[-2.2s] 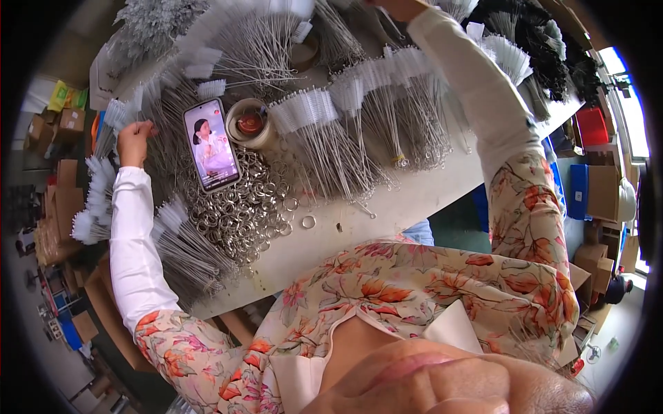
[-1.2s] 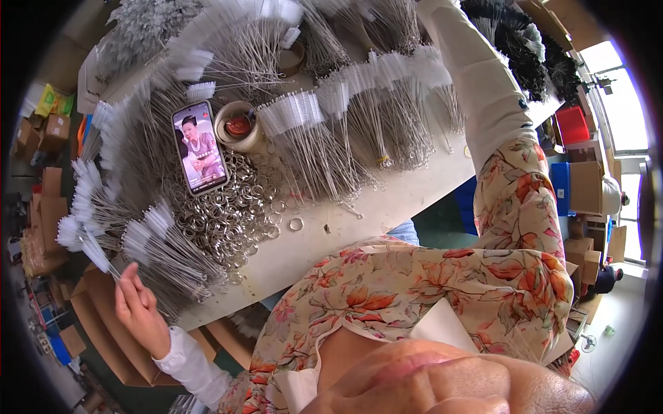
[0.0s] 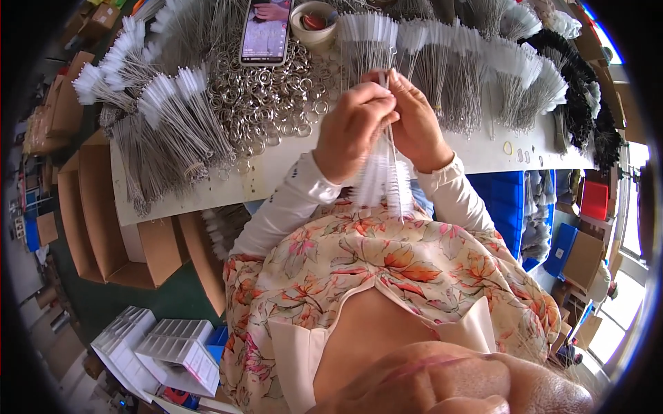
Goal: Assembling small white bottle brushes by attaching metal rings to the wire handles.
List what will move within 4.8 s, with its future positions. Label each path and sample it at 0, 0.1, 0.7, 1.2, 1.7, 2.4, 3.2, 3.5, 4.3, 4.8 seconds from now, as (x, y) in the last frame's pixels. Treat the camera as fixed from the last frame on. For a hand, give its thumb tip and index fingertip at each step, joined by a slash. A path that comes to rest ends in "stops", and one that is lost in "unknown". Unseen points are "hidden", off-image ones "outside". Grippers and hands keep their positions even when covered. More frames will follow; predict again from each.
bunch of white wire-handled brushes: (381, 166) (387, 169) (381, 183) (384, 179) (379, 172) (475, 150) (381, 151) (382, 150) (346, 125) (331, 124)
metal ring: (331, 132) (331, 132) (331, 132) (331, 132) (331, 132) (333, 133) (330, 134) (335, 141) (322, 128) (318, 124)
left hand: (392, 116)/(391, 102) (395, 129)/(408, 112) (377, 181)/(379, 165) (382, 187)/(385, 168) (375, 168)/(383, 155) (330, 143)/(331, 135) (319, 124)/(324, 113) (325, 131)/(330, 119) (319, 138)/(319, 110) (313, 133)/(315, 110)
right hand: (397, 76)/(374, 73) (411, 79)/(396, 77) (387, 173)/(388, 173) (385, 173)/(391, 190) (386, 161)/(381, 170) (415, 165)/(415, 165) (341, 150)/(336, 147) (346, 153)/(343, 147) (347, 130)/(339, 133) (334, 123)/(328, 130)

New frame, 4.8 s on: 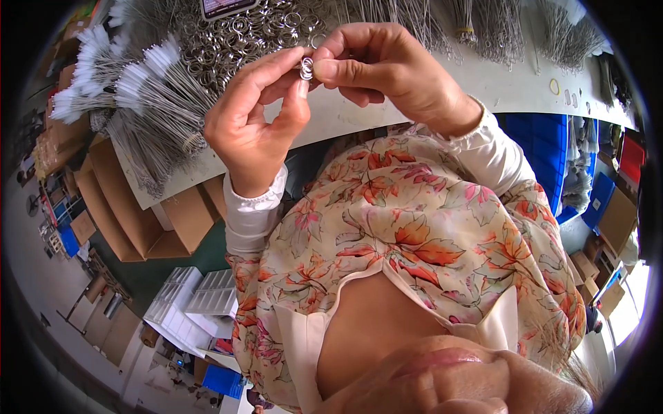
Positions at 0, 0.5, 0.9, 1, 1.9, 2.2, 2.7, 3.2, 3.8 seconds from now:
bunch of white wire-handled brushes: (310, 70) (320, 92) (318, 86) (314, 85) (417, 105) (429, 101) (424, 83) (402, 86) (402, 86)
metal ring: (305, 68) (307, 91) (309, 81) (308, 83) (308, 97) (337, 107) stops
left hand: (301, 80)/(293, 52) (303, 99)/(300, 68) (302, 96)/(300, 64) (303, 93)/(300, 64) (310, 104)/(313, 80) (178, 77)/(176, 82) (175, 79)/(172, 87) (136, 131)/(133, 135) (138, 135)/(135, 137)
right hand: (320, 65)/(317, 74) (330, 96)/(331, 97) (320, 79)/(321, 82) (319, 80)/(321, 83) (336, 106)/(337, 99) (368, 113)/(354, 101) (369, 103)/(354, 95) (378, 53)/(375, 45) outside

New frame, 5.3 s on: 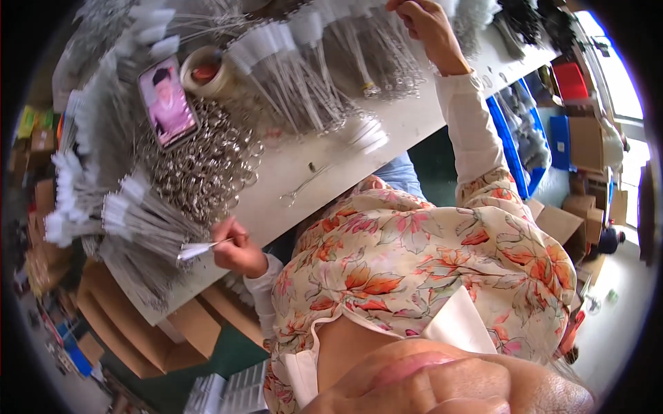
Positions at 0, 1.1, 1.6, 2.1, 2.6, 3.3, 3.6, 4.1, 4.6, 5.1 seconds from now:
bunch of white wire-handled brushes: (340, 153) (340, 153) (340, 153) (340, 153) (340, 153) (340, 153) (340, 153) (340, 153) (359, 148) (351, 143)
metal ring: (288, 199) (288, 199) (288, 199) (288, 199) (288, 199) (286, 197) (286, 196) (291, 200) (279, 194) (276, 190)
bunch of white wire-handled brushes: (202, 247) (188, 199) (176, 195) (225, 209) (294, 106) (361, 178) (460, 124) (370, 143) (373, 140) (365, 130)
left hand: (219, 245)/(233, 216) (213, 209)/(227, 196) (209, 218)/(219, 202) (230, 159)/(218, 152) (274, 165)/(190, 137) (333, 187)/(324, 172) (291, 197)/(278, 199) (286, 204)/(279, 213) (265, 192)/(277, 198) (270, 195)/(275, 179)
right hand: (401, 6)/(394, 18) (446, 21)/(455, 28) outside (257, 165)/(226, 140) (292, 101)/(283, 113) (361, 170)/(361, 175) (412, 122)/(410, 121) (307, 197)/(307, 192) (306, 193)/(307, 188) (298, 192)/(295, 187)

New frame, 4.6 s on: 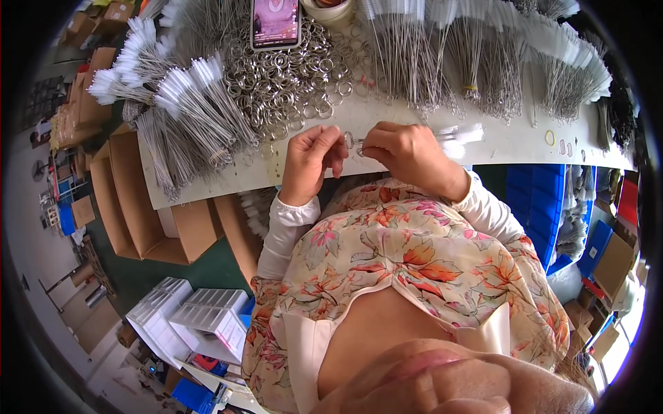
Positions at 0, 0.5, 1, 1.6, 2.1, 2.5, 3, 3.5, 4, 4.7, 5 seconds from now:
bunch of white wire-handled brushes: (440, 137) (442, 126) (438, 128) (363, 128) (352, 136) (334, 100) (346, 125) (333, 116) (333, 121) (247, 150) (177, 248)
metal ring: (347, 140) (354, 132) (343, 132) (319, 106) (311, 99) (315, 84) (316, 89) (307, 89) (297, 98) (197, 164) hidden
bunch of white wire-handled brushes: (456, 138) (460, 123) (453, 124) (375, 127) (356, 139) (337, 101) (350, 129) (336, 119) (336, 126) (246, 158) (186, 225)
left hand: (334, 131)/(342, 144) (342, 135)/(358, 121) (335, 132)/(345, 112) (313, 115)/(307, 82) (297, 102)/(300, 69) (311, 84)/(312, 75) (310, 108)/(320, 67) (281, 81)/(294, 76) (270, 81)/(289, 80) (179, 144)/(199, 133) (114, 237)/(116, 223)
right hand: (371, 153)/(374, 148) (371, 145)/(370, 140) (365, 149)/(363, 143) (344, 96)/(333, 102) (332, 101)/(327, 105) (342, 98)/(338, 101) (351, 92)/(343, 94) (341, 105)/(332, 102) (338, 116)/(327, 110) (257, 147)/(252, 131) (268, 142)/(264, 133)

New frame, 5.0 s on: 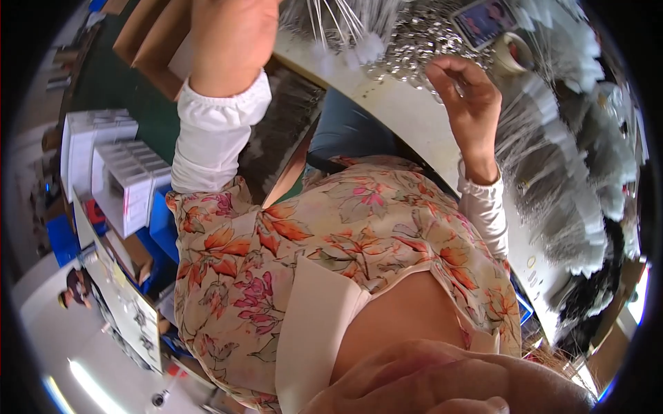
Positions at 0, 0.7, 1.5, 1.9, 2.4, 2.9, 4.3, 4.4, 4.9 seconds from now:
left hand: outside (256, 91)/(261, 89) (294, 59)/(309, 55) outside outside outside outside outside outside
right hand: (431, 72)/(434, 65) (385, 116)/(384, 111) (392, 121)/(392, 116) (475, 144)/(476, 138) (481, 139)/(482, 135) (531, 127)/(531, 121) (618, 175)/(617, 181) (615, 175)/(615, 182) (629, 174)/(627, 177)

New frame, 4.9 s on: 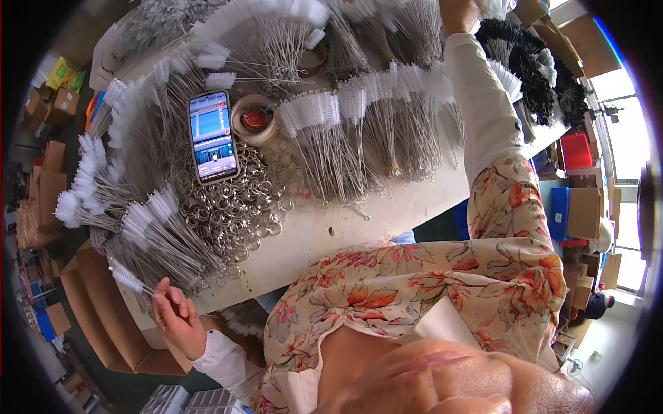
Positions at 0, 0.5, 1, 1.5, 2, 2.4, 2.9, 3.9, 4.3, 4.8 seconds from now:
bunch of white wire-handled brushes: (137, 284) (154, 284) (165, 270) (178, 273) (201, 250) (267, 241) (414, 215) (368, 263) (431, 214) (346, 238)
left hand: (155, 297)/(163, 280) (169, 300)/(182, 286) (183, 293)/(197, 282) (195, 294)/(209, 285) (224, 250)/(235, 239) (283, 206)/(277, 200) (358, 234)/(357, 217) (354, 256)/(353, 248) (298, 208)/(296, 204) (289, 233)/(285, 223)
right hand: outside (363, 22)/(367, 18) (379, 18)/(384, 14) (360, 18)/(369, 17) outside (301, 215)/(285, 198) (405, 166)/(398, 174) (368, 254)/(366, 258) (377, 224)/(376, 222) (308, 245)/(305, 241)

